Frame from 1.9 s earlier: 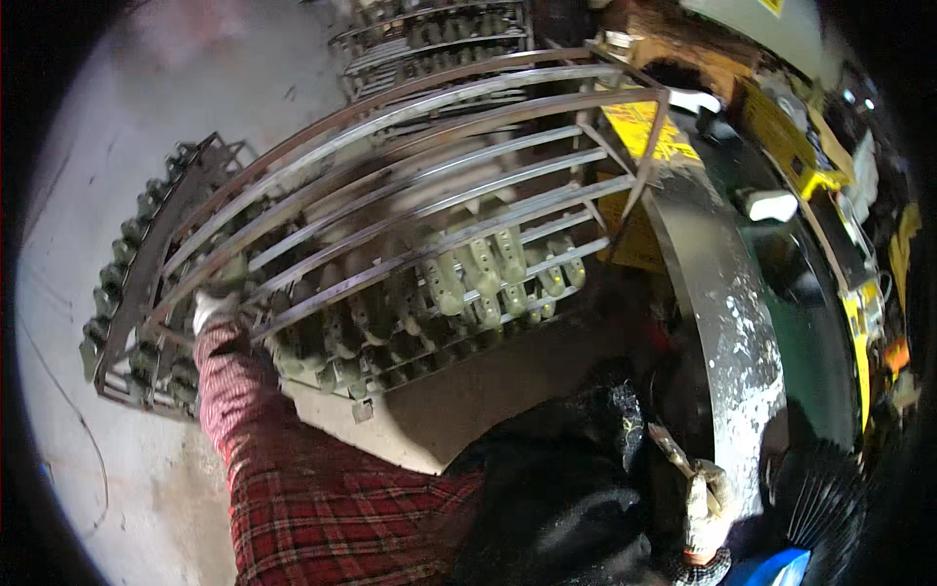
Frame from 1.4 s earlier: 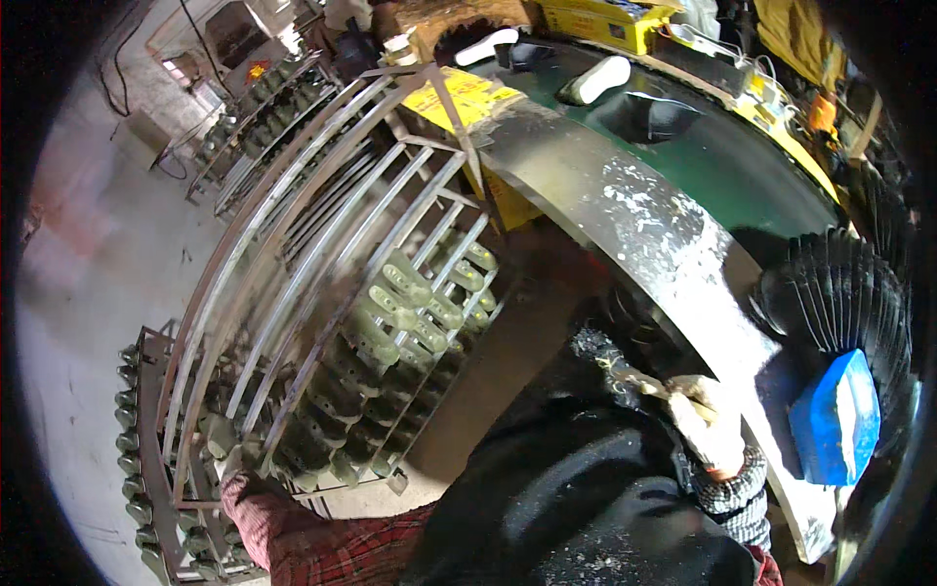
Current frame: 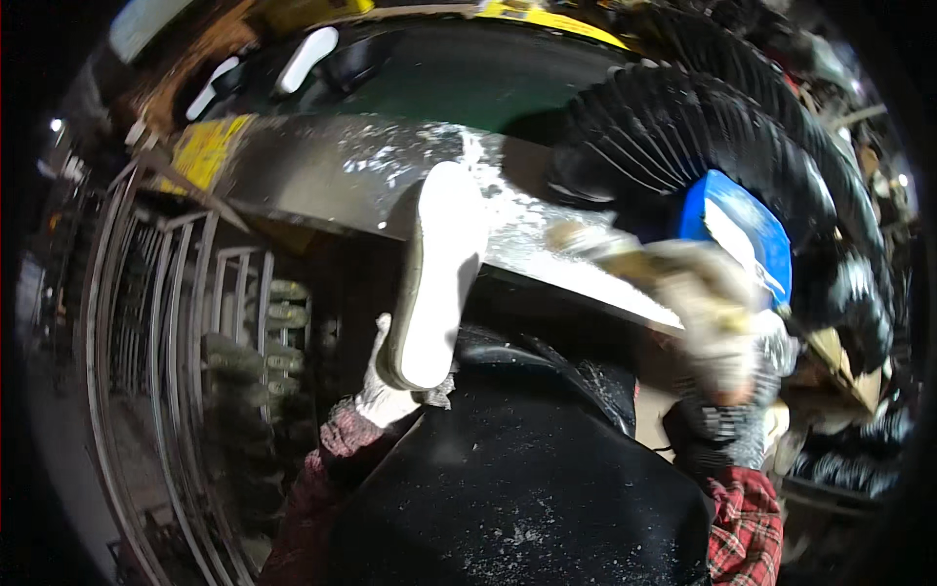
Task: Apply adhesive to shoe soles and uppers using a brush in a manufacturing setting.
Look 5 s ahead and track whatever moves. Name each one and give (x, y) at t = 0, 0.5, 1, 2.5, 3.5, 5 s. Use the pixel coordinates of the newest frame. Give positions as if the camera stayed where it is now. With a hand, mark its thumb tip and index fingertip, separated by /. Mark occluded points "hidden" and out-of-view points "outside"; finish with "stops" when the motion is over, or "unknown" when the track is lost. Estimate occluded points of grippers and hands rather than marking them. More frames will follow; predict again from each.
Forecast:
wooden-handled glue brush: (622, 256) (526, 229) (474, 251) (440, 235) (774, 288) (384, 221)
green shoe last with white sole: (436, 275) (471, 286) (469, 259) (431, 259) (329, 59) (329, 59)
black shoe upper: hidden hidden hidden hidden (611, 164) (437, 200)
left hand: (373, 315)/(441, 323) (384, 318)/(440, 317) (383, 305)/(440, 316) (343, 296)/(393, 288) (558, 120)/(550, 133) (404, 261)/(408, 261)
right hand: (679, 262)/(670, 250) (512, 228)/(505, 219) (493, 260)/(487, 254) (469, 254)/(432, 232) (790, 322)/(792, 298) (412, 257)/(407, 204)

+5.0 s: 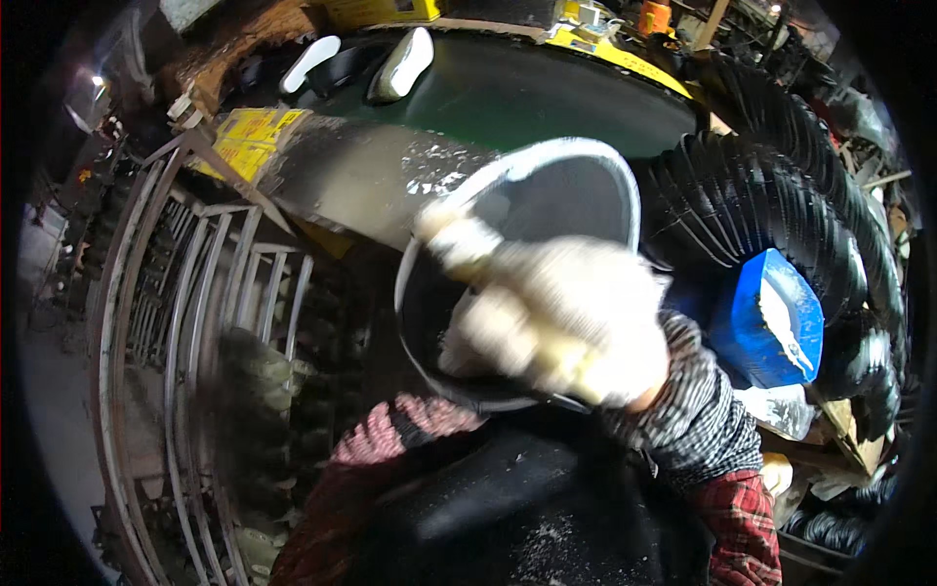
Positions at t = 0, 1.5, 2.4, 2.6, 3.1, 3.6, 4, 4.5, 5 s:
wooden-handled glue brush: (498, 278) (657, 338) (604, 348) (710, 283) (814, 348) (598, 333) (563, 314) (556, 312) (571, 329)
green shoe last with white sole: hidden hidden (299, 360) (354, 342) (489, 287) (475, 301) (498, 316) (509, 302) (510, 306)
black shoe upper: (515, 242) (419, 78) stops
left hand: (474, 299)/(478, 299) (404, 172)/(410, 153) (287, 373)/(311, 355) (326, 410)/(371, 356) (467, 335)/(532, 315) (426, 319)/(489, 334) (436, 334)/(489, 339) (434, 318)/(497, 334) (432, 330)/(486, 339)
right hand: (525, 324)/(522, 264) (689, 361)/(680, 347) (625, 359)/(625, 346) (747, 313)/(739, 293) (820, 329)/(816, 340) (627, 335)/(622, 309) (618, 281)/(612, 271) (579, 326)/(570, 317) (615, 333)/(602, 319)

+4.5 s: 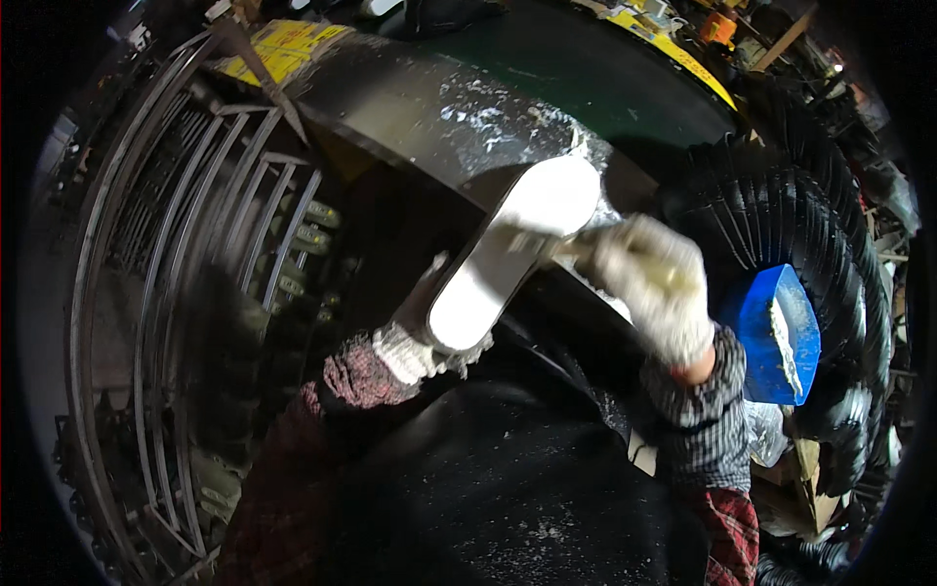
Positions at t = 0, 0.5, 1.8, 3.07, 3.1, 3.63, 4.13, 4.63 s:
wooden-handled glue brush: (574, 252) (580, 281) (708, 344) (635, 197) (623, 180) (475, 206) (639, 375) (618, 414)
green shoe last with white sole: (511, 252) (511, 256) (446, 1) stops
black shoe upper: hidden hidden (710, 222) (508, 217) (503, 214) (543, 160) (554, 211) (541, 235)
left hand: (434, 250)/(497, 277) (429, 262)/(485, 281) (580, 127)/(578, 153) (503, 236)/(517, 222) (496, 233)/(510, 220) (526, 236)/(529, 254) (513, 211)/(510, 239) (554, 257)/(577, 227)
right hand: (597, 270)/(587, 260) (625, 293)/(612, 277) (705, 371)/(716, 347) (649, 232)/(660, 188) (659, 214)/(665, 178) (484, 265)/(492, 195) (699, 362)/(689, 346) (671, 430)/(669, 406)

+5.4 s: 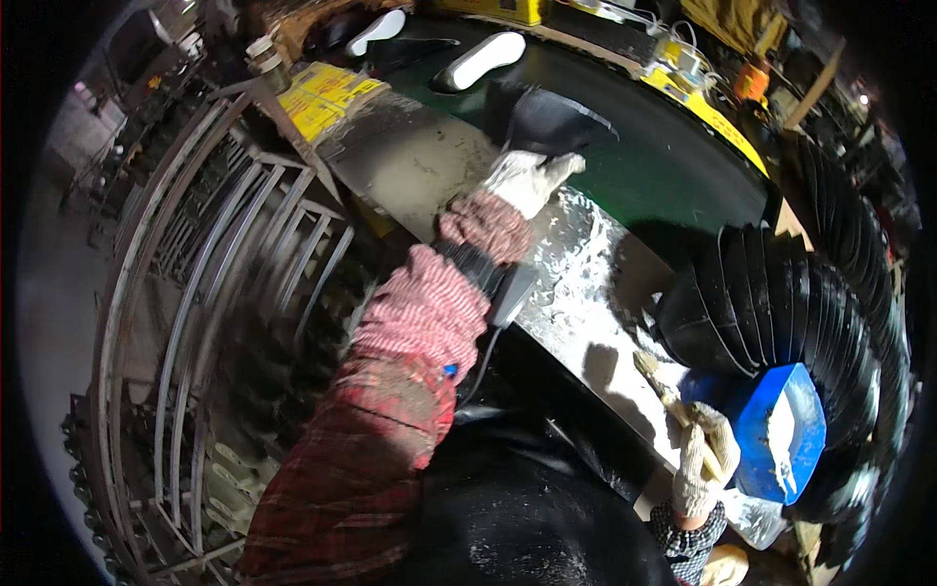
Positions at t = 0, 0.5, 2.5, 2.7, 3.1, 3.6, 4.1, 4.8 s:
wooden-handled glue brush: (674, 403) (586, 394) (633, 302) (587, 380) (535, 461) (594, 438) (607, 313) (694, 453)
green shoe last with white sole: hidden hidden (511, 356) (515, 349) (514, 352) (502, 367) (490, 351) (551, 95)
left hand: (568, 163)/(564, 167) (291, 357)/(281, 350) (439, 345)/(492, 375) (438, 346)/(494, 379) (443, 344)/(501, 365) (455, 340)/(503, 368) (433, 343)/(481, 366) (598, 236)/(603, 255)
right hand: (689, 427)/(690, 415) (616, 409)/(613, 401) (639, 307)/(635, 296) (622, 372)/(623, 359) (541, 433)/(541, 430) (606, 463)/(614, 445) (618, 357)/(626, 320) (681, 483)/(702, 464)

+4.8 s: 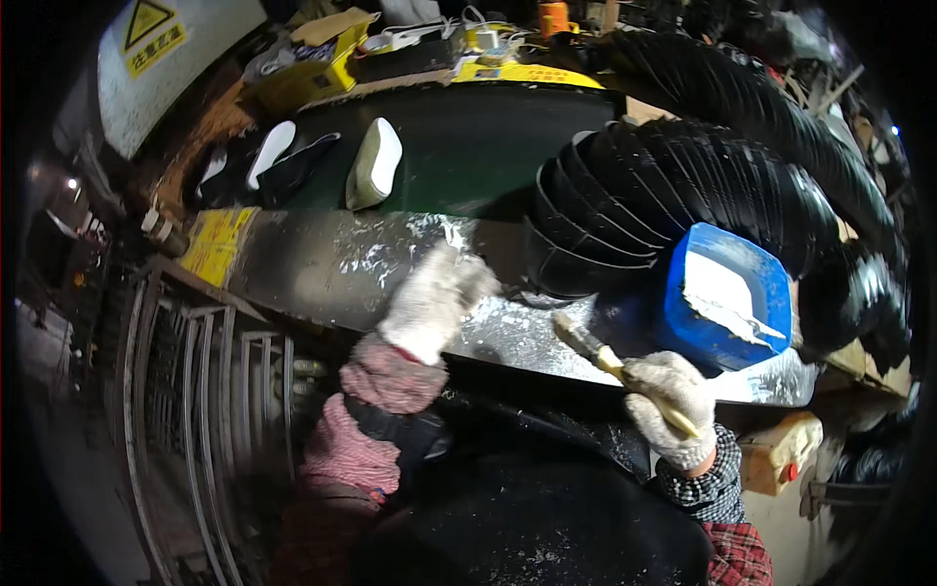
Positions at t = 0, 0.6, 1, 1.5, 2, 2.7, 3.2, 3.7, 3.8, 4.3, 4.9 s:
wooden-handled glue brush: (618, 368) (773, 315) (690, 319) (574, 318) (457, 439) (573, 342) (549, 345) (509, 375) (499, 376) (482, 396) (791, 295)
green shoe last with white sole: hidden hidden hidden hidden hidden hidden hidden hidden hidden (263, 473) (358, 428)
black shoe upper: (564, 261) (410, 305) (385, 342) (368, 337) (432, 289) (388, 354) (399, 192) (333, 171) stops
left hand: (443, 241)/(459, 253) (361, 306)/(351, 290) (392, 374)/(404, 351) (395, 345)/(401, 338) (395, 318)/(403, 325) (371, 375)/(379, 377) (376, 270)/(374, 248) (297, 443)/(293, 430) (280, 490)/(271, 484) (266, 477)/(275, 463) (356, 431)/(417, 385)
right hand: (625, 402)/(632, 373) (782, 295)/(785, 301) (716, 334)/(715, 313) (560, 305)/(551, 295) (475, 441)/(467, 415) (605, 336)/(593, 329) (564, 377)/(563, 342) (530, 391)/(538, 363) (520, 386)/(527, 368) (493, 415)/(495, 388) (808, 288)/(800, 295)

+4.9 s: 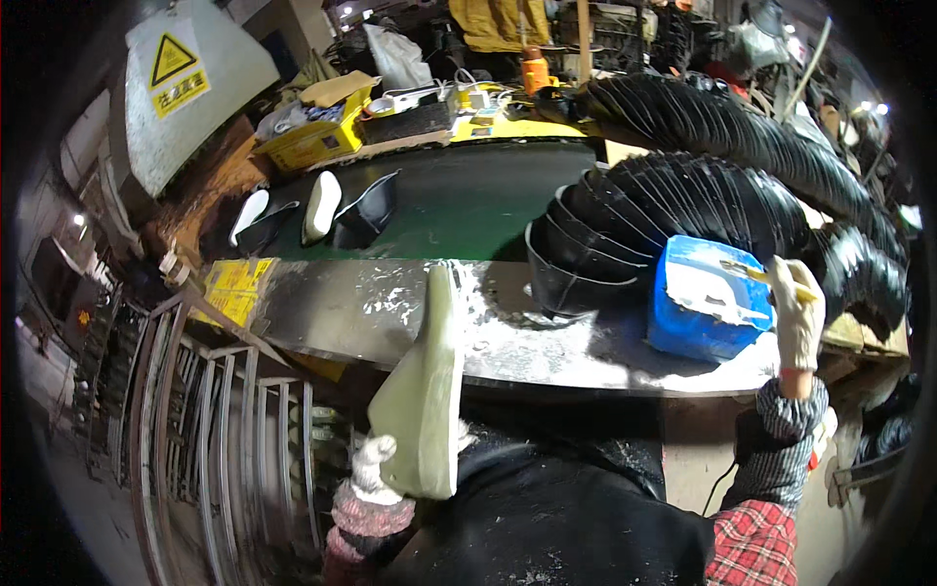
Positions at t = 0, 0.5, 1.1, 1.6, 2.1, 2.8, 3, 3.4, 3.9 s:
wooden-handled glue brush: (761, 277) (753, 314) (494, 385) (462, 352) (474, 428) (463, 303) (436, 369) (688, 353) (757, 291)
green shoe last with white sole: (422, 388) (456, 383) (415, 375) (403, 388) (400, 400) (370, 371) (386, 314) (441, 175) (441, 175)
black shoe upper: (568, 284) (568, 284) (568, 284) (568, 284) (568, 284) (568, 284) (568, 284) (568, 284) (454, 339)
left hand: (390, 445)/(442, 406) (399, 423)/(463, 439) (411, 429)/(469, 429) (407, 415)/(456, 413) (415, 413)/(455, 405) (389, 398)/(423, 389) (373, 333)/(409, 336) (505, 305)/(518, 295) (363, 351)/(393, 375)
right hand: (774, 266)/(770, 275) (770, 305)/(764, 308) (506, 343)/(496, 329) (465, 353)/(462, 349) (505, 412)/(504, 402) (473, 320)/(455, 304) (467, 397)/(441, 376) (712, 367)/(707, 349) (756, 279)/(761, 284)

